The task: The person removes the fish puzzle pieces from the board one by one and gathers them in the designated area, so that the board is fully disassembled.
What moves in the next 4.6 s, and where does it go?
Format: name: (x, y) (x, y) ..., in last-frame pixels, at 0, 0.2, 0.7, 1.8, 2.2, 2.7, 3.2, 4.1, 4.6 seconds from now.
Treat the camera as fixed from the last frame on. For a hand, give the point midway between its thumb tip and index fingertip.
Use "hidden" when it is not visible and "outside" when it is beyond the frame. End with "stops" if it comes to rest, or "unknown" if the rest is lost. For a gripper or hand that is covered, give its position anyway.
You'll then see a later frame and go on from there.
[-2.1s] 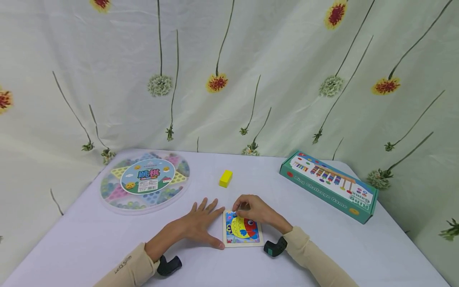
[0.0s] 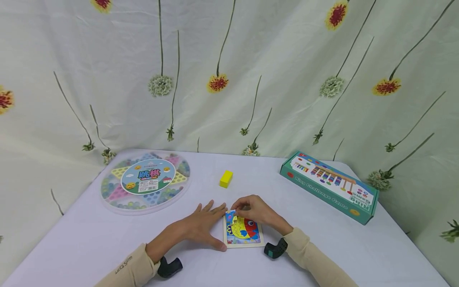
blue and yellow corner puzzle piece: (231, 216) (233, 215) (250, 212) (271, 215) (270, 216) (270, 217) (270, 217) (270, 218) hidden
right hand: (225, 211) (228, 210) (243, 208) (265, 211) (263, 212) (264, 211) (263, 212) (243, 208) (230, 215)

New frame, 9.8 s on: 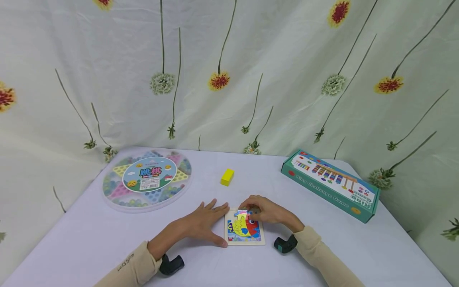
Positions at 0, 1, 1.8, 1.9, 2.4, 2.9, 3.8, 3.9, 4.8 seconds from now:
yellow, red and blue edge puzzle piece: (242, 215) (242, 215) (241, 214) (241, 214) (241, 214) (243, 211) (271, 209) (274, 209) (285, 213)
right hand: (234, 213) (234, 213) (235, 213) (235, 213) (235, 211) (238, 209) (266, 207) (269, 207) (279, 211)

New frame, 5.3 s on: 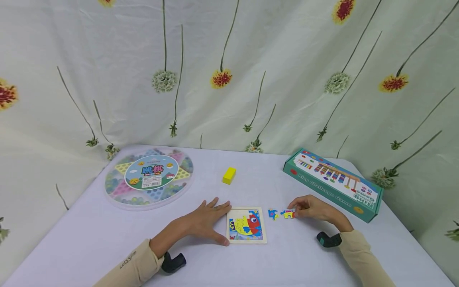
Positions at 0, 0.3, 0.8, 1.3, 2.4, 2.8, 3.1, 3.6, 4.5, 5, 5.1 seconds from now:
right hand: (282, 211) (282, 211) (282, 208) (255, 204) (245, 218) (245, 218) (245, 218) (244, 218) (245, 214) stops

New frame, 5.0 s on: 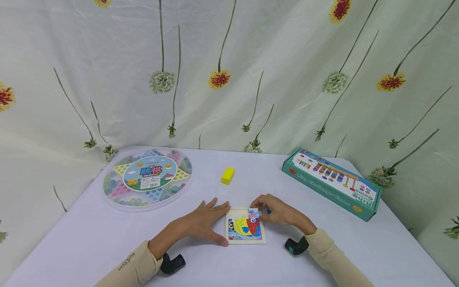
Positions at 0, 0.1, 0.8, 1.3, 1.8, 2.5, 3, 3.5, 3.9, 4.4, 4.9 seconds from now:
blue and red corner puzzle piece: (254, 213) (254, 213) (254, 213) (262, 208) (271, 208) (291, 209) (300, 211) (300, 213) stops
right hand: (245, 213) (245, 213) (246, 212) (253, 207) (262, 207) (284, 207) (292, 209) (293, 212) (293, 212) (293, 213) (288, 203)

